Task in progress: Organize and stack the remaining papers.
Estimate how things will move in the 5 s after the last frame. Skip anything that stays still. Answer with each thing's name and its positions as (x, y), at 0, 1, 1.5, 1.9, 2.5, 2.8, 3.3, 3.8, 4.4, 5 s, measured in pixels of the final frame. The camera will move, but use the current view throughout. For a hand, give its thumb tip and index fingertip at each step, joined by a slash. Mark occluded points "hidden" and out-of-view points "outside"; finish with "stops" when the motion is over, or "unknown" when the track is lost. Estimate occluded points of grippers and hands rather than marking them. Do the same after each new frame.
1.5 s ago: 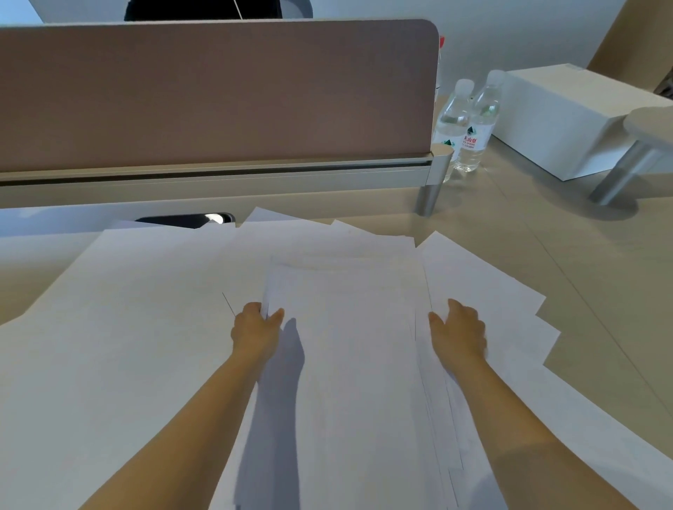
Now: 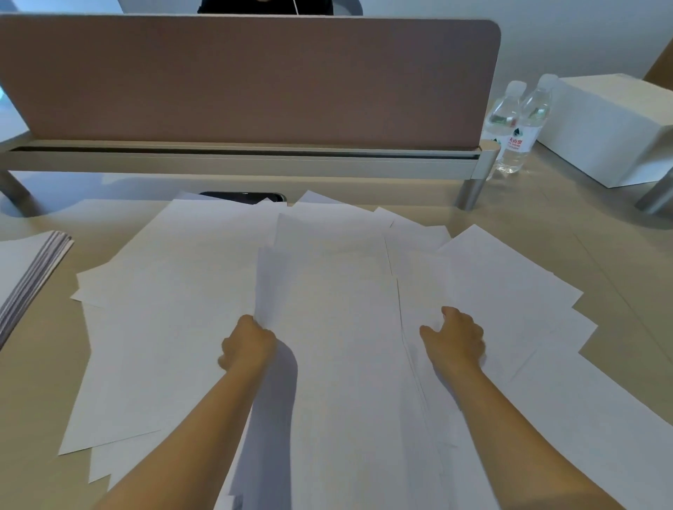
bunch of white paper sheets: (334, 373) (290, 363) (273, 363) (282, 357) (273, 355) (244, 296) (184, 132) (217, 242) (235, 235) (234, 243)
left hand: (255, 330)/(253, 329) (202, 330)/(172, 326) (200, 332)/(172, 322) (219, 334)/(211, 329) (196, 348)/(202, 329) (162, 296)/(164, 284) (86, 169)/(86, 139) (152, 235)/(142, 206) (196, 287)/(190, 267) (159, 235)/(151, 217)
right hand: (424, 326)/(446, 306) (362, 308)/(384, 291) (326, 311)/(343, 289) (333, 319)/(342, 303) (324, 309)/(351, 288) (296, 278)/(306, 267) (261, 148)/(267, 133) (270, 222)/(278, 199) (279, 264)/(288, 249) (279, 220)/(292, 201)

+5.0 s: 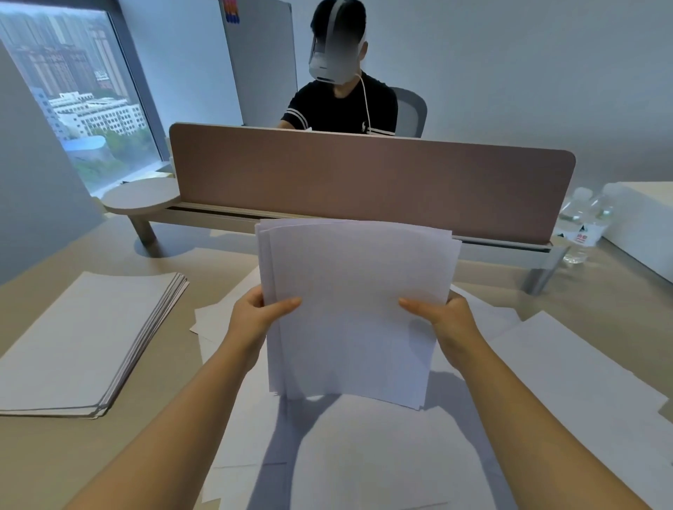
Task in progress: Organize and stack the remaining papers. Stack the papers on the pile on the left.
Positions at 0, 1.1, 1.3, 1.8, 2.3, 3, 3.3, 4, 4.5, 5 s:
bunch of white paper sheets: (355, 310) (355, 302) (352, 302) (349, 297) (350, 262) (374, 291) (369, 283) (155, 292) (100, 341) (91, 341)
left hand: (300, 297)/(293, 282) (311, 251)/(306, 234) (317, 256)/(311, 249) (312, 266)/(307, 256) (303, 248)/(304, 246) (324, 339)/(319, 329) (320, 339)/(318, 333) (90, 294)/(100, 293) (39, 331)/(42, 331) (108, 314)/(117, 307)
right hand: (396, 297)/(403, 281) (443, 224)/(435, 223) (415, 227)/(421, 232) (391, 289)/(393, 277) (394, 249)/(395, 245) (392, 332)/(402, 320) (387, 329)/(396, 320) (198, 284)/(205, 281) (152, 336)/(137, 333) (203, 317)/(209, 313)

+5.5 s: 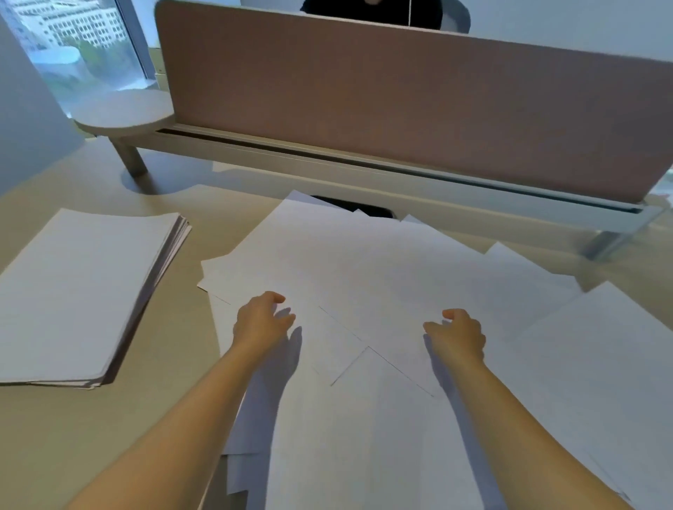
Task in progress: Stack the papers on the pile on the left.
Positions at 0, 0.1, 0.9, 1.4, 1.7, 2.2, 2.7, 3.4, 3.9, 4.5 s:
bunch of white paper sheets: (363, 336) (363, 336) (353, 314) (343, 326) (328, 324) (317, 317) (296, 307) (289, 317) (287, 328) (294, 329)
left hand: (290, 309)/(280, 296) (295, 317)/(282, 296) (272, 284)/(249, 273) (257, 353)/(260, 357) (257, 305)/(263, 309) (245, 272)/(213, 261) (204, 266)/(202, 277) (224, 300)/(224, 302) (224, 323)/(216, 323) (226, 312)/(221, 321)
right hand: (428, 322)/(444, 311) (440, 330)/(462, 317) (425, 307)/(421, 307) (410, 327)/(415, 320) (386, 324)/(388, 319) (396, 308)/(424, 307) (362, 326)/(367, 314) (353, 311)/(380, 298) (393, 339)/(420, 329) (420, 304)/(413, 315)

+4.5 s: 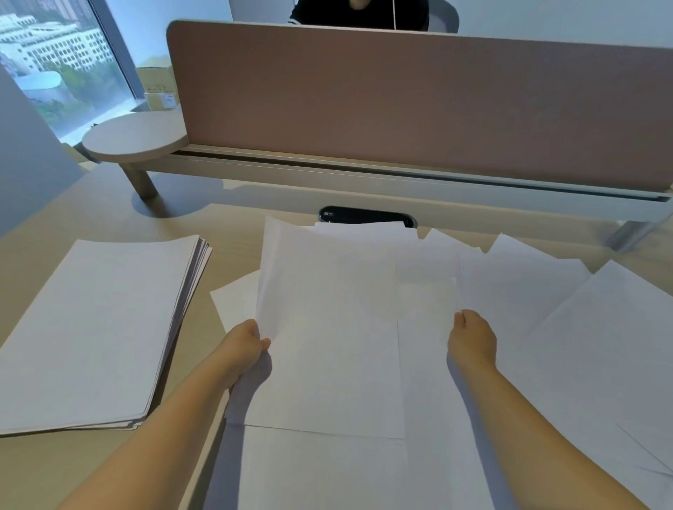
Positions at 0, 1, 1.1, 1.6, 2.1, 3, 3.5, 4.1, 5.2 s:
bunch of white paper sheets: (336, 347) (349, 363) (342, 361) (326, 352) (409, 389) (414, 405) (569, 379) (552, 385) (550, 387)
left hand: (264, 335)/(261, 344) (297, 367)/(283, 357) (275, 363)/(270, 349) (263, 358)/(267, 341) (341, 402)/(334, 386) (343, 435)/(337, 414) (480, 361)/(488, 365) (479, 324)/(434, 298) (495, 385)/(486, 371)
right hand: (462, 311)/(454, 323) (426, 360)/(426, 368) (416, 364)/(418, 369) (447, 353)/(468, 352) (486, 365)/(497, 347) (483, 408)/(474, 385) (654, 394)/(647, 372) (626, 381)/outside (615, 379)/(595, 366)

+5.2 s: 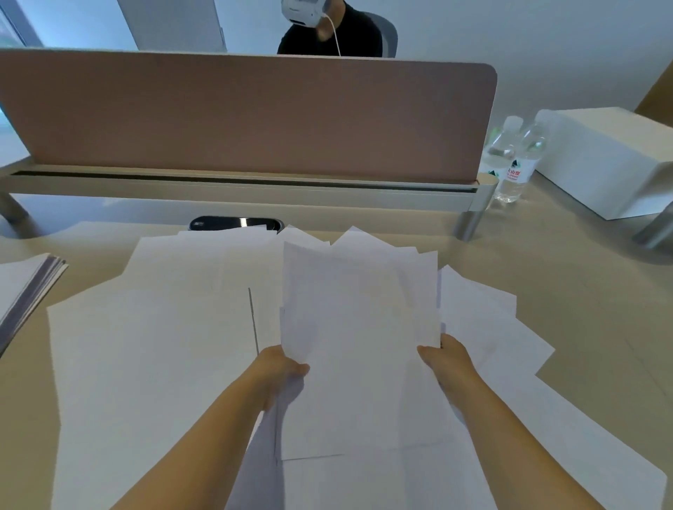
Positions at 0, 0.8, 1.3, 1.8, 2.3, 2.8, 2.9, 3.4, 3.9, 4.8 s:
bunch of white paper sheets: (363, 368) (223, 185) (227, 269) (190, 177) (216, 269) (198, 250) (195, 248) (224, 251) (216, 273) (227, 265)
left hand: (307, 371)/(308, 360) (127, 226)/(129, 197) (144, 284)/(133, 250) (117, 220)/(107, 191) (139, 276)/(129, 243) (131, 215)/(103, 190) (122, 216)/(92, 189) (162, 274)/(158, 245) (131, 230)/(131, 199) (186, 288)/(190, 263)
right hand: (418, 354)/(413, 345) (300, 205)/(304, 196) (287, 259)/(304, 239) (264, 187)/(287, 175) (265, 245)/(280, 221) (245, 205)/(255, 180) (254, 205)/(261, 180) (269, 239)/(276, 217) (267, 211)/(276, 190) (295, 185)/(310, 113)

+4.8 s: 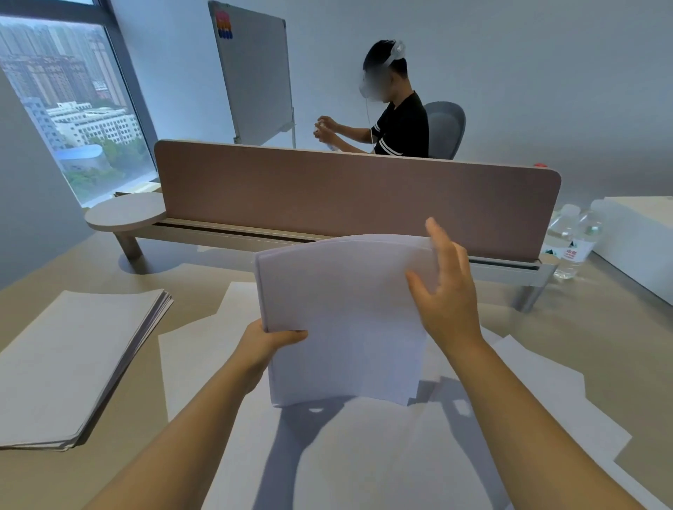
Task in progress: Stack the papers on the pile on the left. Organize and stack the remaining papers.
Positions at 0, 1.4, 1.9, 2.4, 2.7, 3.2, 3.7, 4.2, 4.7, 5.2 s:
bunch of white paper sheets: (345, 321) (359, 309) (367, 318) (370, 331) (373, 330) (282, 319) (71, 354) (72, 367) (57, 362) (57, 362)
left hand: (308, 335)/(304, 314) (316, 330)/(308, 316) (321, 322)/(310, 303) (333, 342)/(323, 322) (343, 357)/(329, 342) (225, 318)/(226, 311) (2, 348)/(21, 341) (9, 354)/(13, 341) (133, 346)/(138, 338) (214, 404)/(194, 396)
right hand: (408, 263)/(428, 214) (395, 312)/(401, 303) (401, 311)/(411, 298) (396, 334)/(406, 317) (396, 354)/(403, 342) (330, 304)/(328, 291) (147, 337)/(135, 331) (144, 339)/(144, 333) (257, 348)/(258, 345) (327, 418)/(325, 415)

